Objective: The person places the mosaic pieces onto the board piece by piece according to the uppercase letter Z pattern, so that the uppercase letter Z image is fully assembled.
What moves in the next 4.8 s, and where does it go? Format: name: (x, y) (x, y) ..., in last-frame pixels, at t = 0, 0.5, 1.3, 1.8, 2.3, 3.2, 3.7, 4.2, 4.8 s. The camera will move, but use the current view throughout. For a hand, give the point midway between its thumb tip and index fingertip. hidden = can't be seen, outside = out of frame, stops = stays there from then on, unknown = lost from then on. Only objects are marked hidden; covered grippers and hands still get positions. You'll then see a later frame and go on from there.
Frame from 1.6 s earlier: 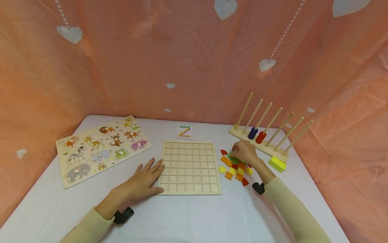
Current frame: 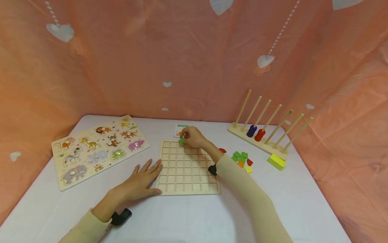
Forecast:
green square tile: (181, 141) (172, 143) stops
green square tile: (244, 155) (244, 155) (244, 155) (244, 155) (244, 155) (244, 154) (244, 152) (202, 140) (180, 143)
right hand: (179, 140) (170, 142) (169, 144) (189, 138) (231, 148) (240, 154) (239, 151) (200, 140) (177, 143)

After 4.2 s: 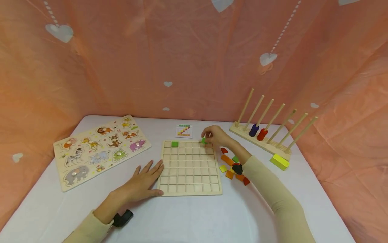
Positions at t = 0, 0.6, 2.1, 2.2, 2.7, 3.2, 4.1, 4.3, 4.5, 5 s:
green square tile: (204, 140) (182, 143) stops
right hand: (202, 140) (179, 143) (176, 144) (176, 142) (201, 135) (238, 152) (242, 158) stops

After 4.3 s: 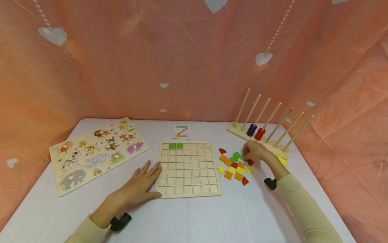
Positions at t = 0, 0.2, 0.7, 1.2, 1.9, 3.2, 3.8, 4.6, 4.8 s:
green square tile: (243, 158) (243, 157) (243, 156) (210, 145) (186, 144) stops
right hand: (240, 157) (240, 157) (240, 155) (208, 143) (183, 143) (182, 146) (213, 144) (232, 153) (233, 153)

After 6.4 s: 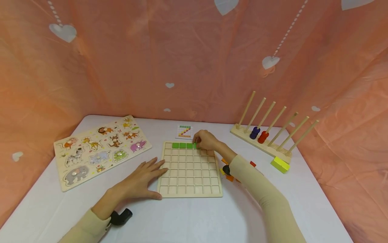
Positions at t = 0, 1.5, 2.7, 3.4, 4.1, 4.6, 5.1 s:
green square tile: hidden (235, 161) (212, 146) (202, 145) stops
right hand: (192, 146) (231, 160) (211, 147) (201, 145) stops

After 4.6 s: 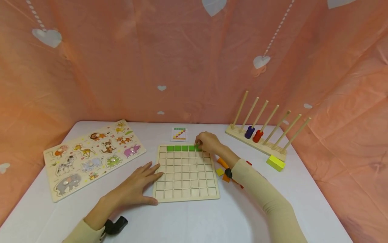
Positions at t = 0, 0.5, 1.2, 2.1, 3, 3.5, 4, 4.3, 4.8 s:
red quarter-circle tile: hidden hidden (219, 153) (202, 152) (200, 153) stops
right hand: (195, 147) (196, 146) (216, 155) (200, 150) (196, 153) (197, 153) (197, 162) stops

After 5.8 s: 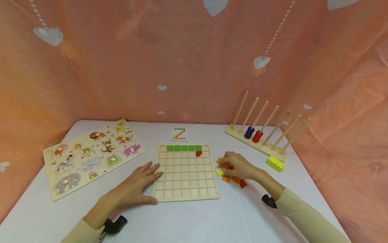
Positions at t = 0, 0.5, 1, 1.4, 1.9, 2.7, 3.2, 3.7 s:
yellow square tile: (219, 171) (217, 167) (195, 152) (192, 153) stops
right hand: (219, 171) (212, 169) (192, 151) (188, 153) (189, 153) (239, 161) (242, 165) (239, 162)

